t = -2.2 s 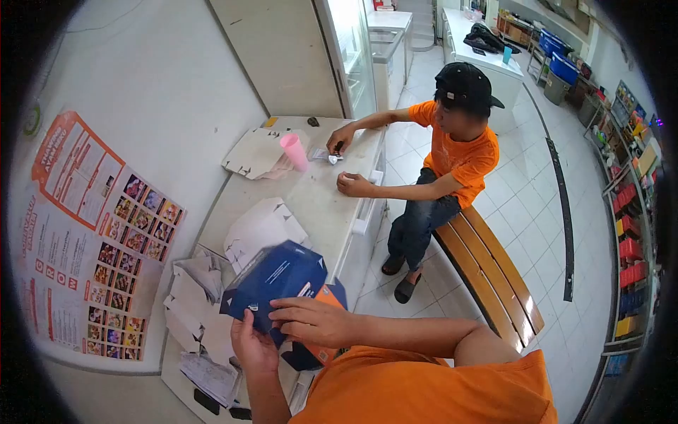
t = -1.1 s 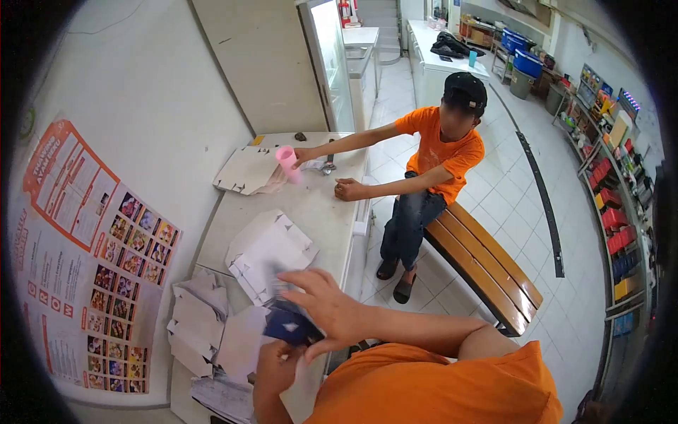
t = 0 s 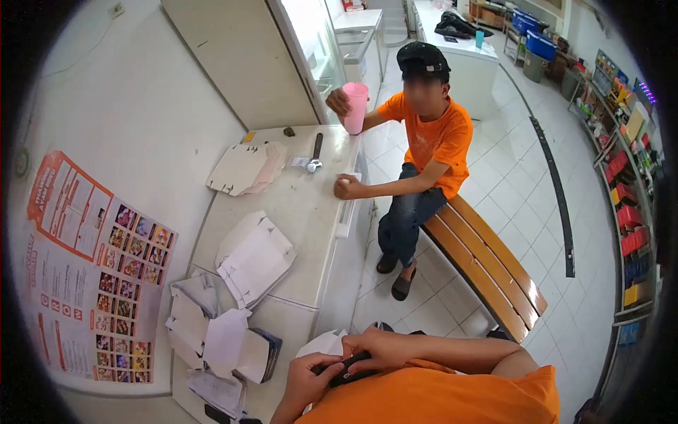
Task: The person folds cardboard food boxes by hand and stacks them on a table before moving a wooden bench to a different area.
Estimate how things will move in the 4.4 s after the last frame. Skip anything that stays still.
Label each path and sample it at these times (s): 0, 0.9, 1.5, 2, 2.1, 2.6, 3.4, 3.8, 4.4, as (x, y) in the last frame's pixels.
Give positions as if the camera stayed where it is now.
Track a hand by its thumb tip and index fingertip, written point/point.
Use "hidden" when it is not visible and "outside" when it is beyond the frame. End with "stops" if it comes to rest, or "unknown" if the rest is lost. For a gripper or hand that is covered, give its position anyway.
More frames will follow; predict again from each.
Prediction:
navy and orange cardboard food box: (339, 360) outside outside (261, 378) (255, 366) (292, 370) (270, 370) (287, 332) (240, 342)
left hand: (342, 364)/(339, 357) outside outside/(274, 416) (264, 383)/(262, 376) (260, 381)/(257, 374) (280, 386)/(262, 365) (264, 394)/(259, 384) (254, 396)/(234, 387) (255, 377)/(243, 370)
right hand: (352, 369)/(351, 357) outside outside/(264, 413) (275, 389)/(255, 373) (272, 377)/(254, 359) (291, 383)/(283, 365) (301, 352)/(284, 324) (266, 323)/(268, 308) (257, 329)/(252, 316)

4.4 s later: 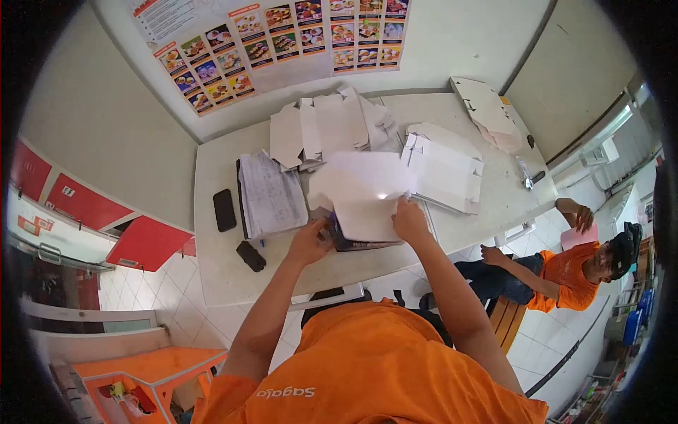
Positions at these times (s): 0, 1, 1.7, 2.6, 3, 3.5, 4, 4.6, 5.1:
navy and orange cardboard food box: (366, 201) (365, 203) (366, 208) (391, 206) (428, 273) (433, 265) (426, 260) (405, 226) (371, 212)
stack of folded food boxes: (360, 242) (360, 242) (365, 235) (374, 239) (404, 291) (416, 285) (402, 278) (387, 249) (370, 229)
left hand: (334, 238)/(330, 219) (335, 241)/(335, 219) (339, 241)/(342, 226) (368, 252)/(355, 210) (390, 329)/(383, 277) (399, 323)/(393, 273) (393, 306)/(376, 267) (371, 269)/(342, 242) (343, 254)/(343, 249)
right hand: (392, 212)/(402, 200) (397, 209)/(400, 206) (395, 207)/(399, 205) (396, 233)/(398, 233) (407, 304)/(384, 293) (409, 292)/(395, 281) (412, 306)/(411, 307) (403, 285)/(404, 277) (413, 220)/(415, 208)

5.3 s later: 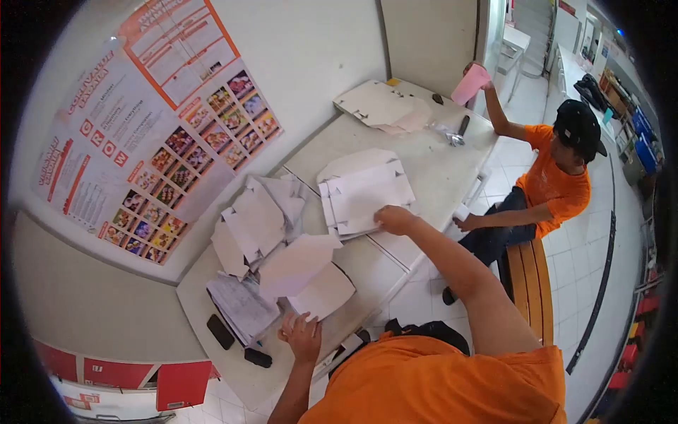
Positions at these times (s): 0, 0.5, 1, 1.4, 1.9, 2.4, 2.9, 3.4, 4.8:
navy and orange cardboard food box: (366, 191) (367, 192) (372, 199) (390, 152) (412, 269) (338, 303) (337, 285) (381, 363) (367, 327)
left hand: (317, 321)/(316, 317) (378, 336)/(377, 320) (457, 375)/(461, 346) outside/(324, 413) (378, 299)/(376, 288) (331, 298)/(334, 287) (350, 326)/(351, 324) (380, 363)/(376, 362) (367, 334)/(371, 321)
right hand: (377, 224)/(373, 214) (382, 224)/(380, 215) (378, 194)/(379, 192) (415, 174)/(408, 163) (418, 313)/(422, 301) (374, 327)/(381, 310) (368, 337)/(375, 312) (400, 359)/(400, 350) (384, 354)/(371, 320)

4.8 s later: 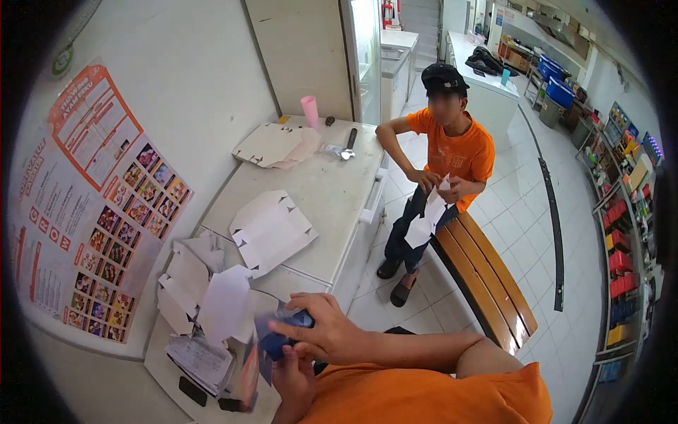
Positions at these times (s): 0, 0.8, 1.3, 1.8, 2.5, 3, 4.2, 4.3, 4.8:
navy and orange cardboard food box: (278, 335) (265, 341) (284, 374) (279, 382) (259, 350) (239, 330) (230, 310) (229, 310) (233, 317)
left hand: (279, 341)/(283, 330) (277, 345)/(286, 348) (299, 379)/(302, 366) (287, 377)/(266, 358) (293, 393)/(240, 359) (287, 361)/(230, 353) (256, 347)/(239, 340) (255, 346)/(240, 340) (260, 352)/(250, 338)
right hand: (294, 353)/(273, 326) (313, 340)/(297, 304) (310, 356)/(297, 348) (300, 369)/(290, 359) (325, 335)/(299, 312) (298, 321)/(305, 328) (257, 291)/(257, 280) stops

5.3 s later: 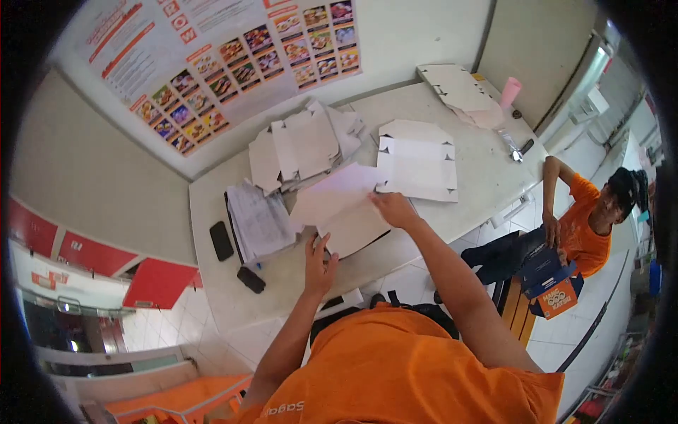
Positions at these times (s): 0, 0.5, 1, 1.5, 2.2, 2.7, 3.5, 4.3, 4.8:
navy and orange cardboard food box: (343, 210) (329, 202) stops
navy and orange cardboard food box: (417, 161) (419, 154) (455, 235) (454, 214) (455, 269) (412, 319) (464, 306) (440, 281) (444, 284)
left hand: (336, 252)/(328, 232) (338, 247)/(320, 224) (428, 249)/(425, 235) (451, 220)/(456, 216) (443, 297)/(449, 286) (417, 329)/(413, 322) (457, 285)/(469, 284) (438, 280)/(445, 272) (445, 289)/(456, 279)
right hand: (375, 197)/(381, 193) (429, 174)/(430, 170) (505, 246)/(510, 240) (478, 272)/(485, 265) (467, 300)/(502, 276) (436, 341)/(438, 328) (478, 343)/(492, 318) (460, 334)/(453, 299) (447, 335)/(457, 301)

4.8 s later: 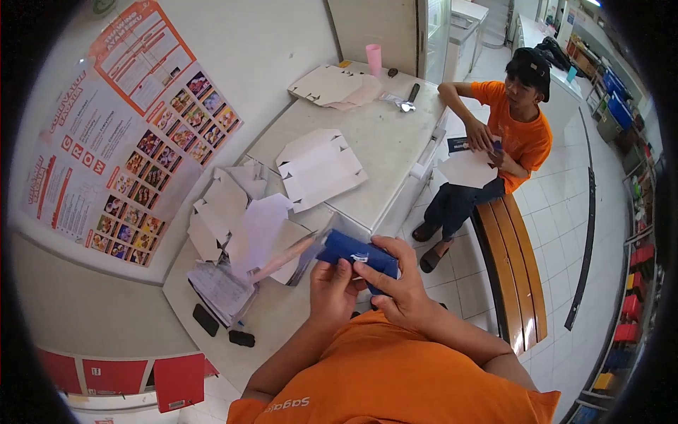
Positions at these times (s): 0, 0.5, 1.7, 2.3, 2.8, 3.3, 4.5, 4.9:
navy and orange cardboard food box: (347, 254) (355, 271) (306, 258) (266, 218) (269, 229) (267, 242) stops
left hand: (340, 257)/(352, 244) (337, 275)/(341, 261) (334, 320)/(319, 299) (276, 278)/(264, 268) (277, 280)/(262, 271) (278, 283)/(263, 267) (278, 278)/(262, 263) (272, 276)/(259, 264)
right hand: (369, 295)/(356, 262) (385, 272)/(384, 236) (355, 252)/(348, 227) (287, 222)/(288, 204) (291, 223)/(289, 207) (296, 218)/(292, 209) (297, 221)/(297, 216) (327, 193)/(324, 179)

